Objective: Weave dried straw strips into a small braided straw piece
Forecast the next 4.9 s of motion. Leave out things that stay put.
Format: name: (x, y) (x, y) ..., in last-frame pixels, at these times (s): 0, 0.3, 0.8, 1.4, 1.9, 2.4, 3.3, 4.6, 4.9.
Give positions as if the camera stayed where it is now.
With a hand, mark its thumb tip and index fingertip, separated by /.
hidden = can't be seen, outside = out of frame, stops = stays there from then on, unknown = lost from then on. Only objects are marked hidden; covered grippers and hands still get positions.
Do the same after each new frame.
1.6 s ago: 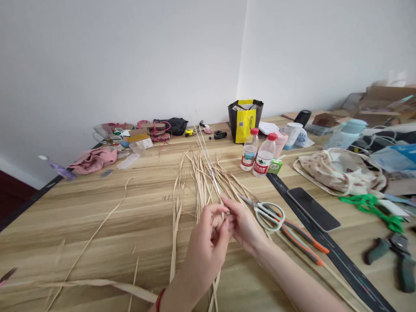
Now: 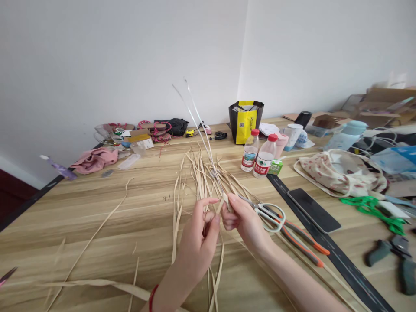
metal wires with braided straw end: (211, 160) (210, 158) (203, 165) (198, 173) (181, 196) (164, 193) (167, 189) (195, 173) (196, 173)
left hand: (219, 216)/(219, 207) (219, 217)/(221, 207) (214, 212)/(215, 218) (212, 228)/(215, 237) (203, 206)/(213, 205) (203, 211)/(216, 198) (194, 205)/(199, 196) (193, 208)/(201, 202) (186, 210)/(198, 203)
right hand: (227, 196)/(227, 212) (226, 198)/(229, 214) (221, 198)/(226, 216) (220, 201)/(227, 216) (211, 208)/(217, 228) (208, 219)/(217, 231) (214, 215)/(220, 233) (217, 203)/(208, 188) (220, 201)/(208, 187)

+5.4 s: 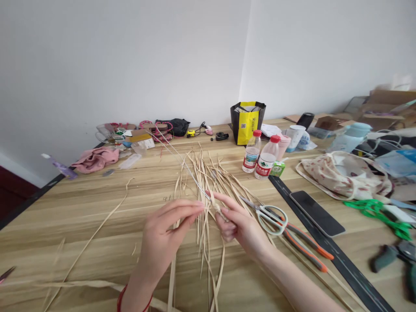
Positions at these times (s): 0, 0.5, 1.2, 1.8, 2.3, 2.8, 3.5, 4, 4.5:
metal wires with braided straw end: (194, 177) (189, 182) (189, 189) (190, 190) (185, 172) (192, 173) (191, 174) (197, 173) (187, 173)
left hand: (197, 213)/(207, 214) (202, 208)/(203, 205) (204, 207)/(209, 211) (208, 208)/(209, 204) (215, 222)/(213, 204) unknown
right hand: (220, 207)/(207, 194) (217, 211)/(206, 203) (216, 214)/(205, 200) (215, 212)/(213, 211) (210, 213)/(212, 214) (213, 211)/(212, 210) (216, 210)/(216, 213) (225, 198)/(226, 200) (218, 211)/(219, 215)

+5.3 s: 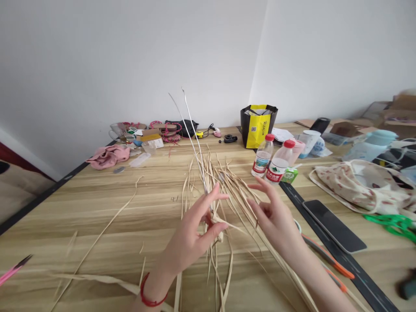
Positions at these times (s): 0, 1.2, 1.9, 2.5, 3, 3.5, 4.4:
metal wires with braided straw end: (203, 172) (197, 179) (203, 172) (209, 171) (204, 177) (204, 174) (211, 171)
left hand: (224, 224)/(221, 185) (210, 215)/(213, 184) (220, 219)/(223, 187) (224, 230)/(228, 188) (228, 226)/(223, 186) (229, 224)/(227, 191) (233, 228)/(240, 198)
right hand: (246, 201)/(251, 182) (228, 246)/(235, 252) (225, 224)/(229, 228) (227, 224)/(232, 230) (232, 218)/(234, 223) stops

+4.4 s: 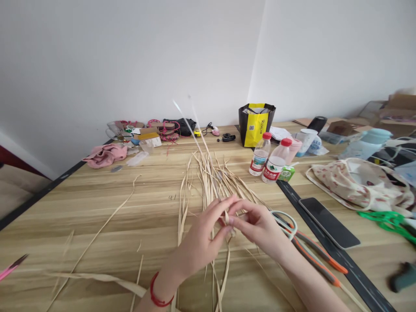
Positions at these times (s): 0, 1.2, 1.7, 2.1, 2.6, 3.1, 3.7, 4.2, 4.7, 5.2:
metal wires with braided straw end: (208, 169) (196, 182) (208, 174) (209, 172) (224, 166) (221, 160) (196, 172) (202, 183) (205, 179) (206, 183)
white-handled scissors: (278, 221) (278, 221) (278, 221) (278, 221) (278, 221) (278, 221) (278, 221) (268, 218) (278, 222) (276, 256)
left hand: (229, 225)/(236, 195) (208, 207)/(217, 204) (219, 215)/(215, 221) (213, 215)/(212, 222) (210, 210)/(214, 212) (220, 214)/(221, 217) (210, 202)/(213, 201) (214, 208)/(214, 206) (217, 211)/(218, 210) (220, 213)/(220, 212)
right hand: (226, 218)/(229, 220) (224, 217)/(225, 215) (224, 212)/(227, 213) (219, 214)/(223, 214) (223, 212)/(227, 212) (221, 218)/(226, 217) (219, 222)/(214, 218) (284, 225)/(276, 219) (293, 236)/(281, 217) (269, 258)/(270, 239)

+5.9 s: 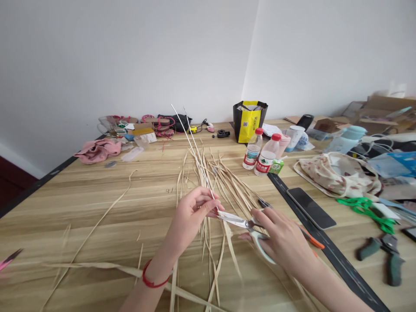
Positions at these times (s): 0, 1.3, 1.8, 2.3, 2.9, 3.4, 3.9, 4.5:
metal wires with braided straw end: (205, 173) (204, 181) (206, 179) (235, 213) (241, 216) stops
white-handled scissors: (252, 229) (262, 219) (263, 209) (277, 210) stops
wide dried straw strip: hidden hidden hidden hidden (250, 210) (252, 208) (239, 220) (232, 186)
left hand: (220, 200)/(218, 201) (217, 199)/(215, 200) (219, 199)/(217, 200) (232, 233)/(233, 239) (215, 229)/(211, 236) (221, 233)/(215, 240) (238, 217)/(235, 227) (239, 220)/(232, 223)
right hand: (246, 233)/(250, 218) (256, 222)/(260, 215) (266, 213)/(267, 207) (229, 210)/(228, 217) (242, 214)/(235, 206) (249, 205)/(247, 207) (240, 216)/(239, 213) (233, 209)/(233, 207)

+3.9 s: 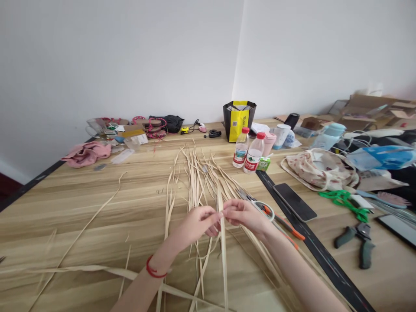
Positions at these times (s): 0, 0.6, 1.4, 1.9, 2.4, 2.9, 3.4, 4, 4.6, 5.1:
wide dried straw strip: (222, 217) (214, 184) (209, 182) (209, 188) (211, 192) (207, 191) (208, 196) stops
left hand: (221, 214)/(219, 224) (220, 216)/(215, 220) (211, 206)/(210, 209) (211, 208)/(210, 211) (211, 204)/(207, 207) (208, 207)/(206, 216) (209, 203)/(206, 217) (213, 212)/(207, 222) (211, 207)/(204, 220) (212, 208)/(204, 219)
right hand: (222, 213)/(223, 210) (214, 206)/(216, 205) (210, 210)/(213, 212) (212, 207)/(210, 207) (213, 201)/(214, 208) (212, 210)/(210, 212) (209, 207)/(214, 213) (216, 213)/(223, 221) (212, 207)/(220, 217) (212, 207)/(217, 214)

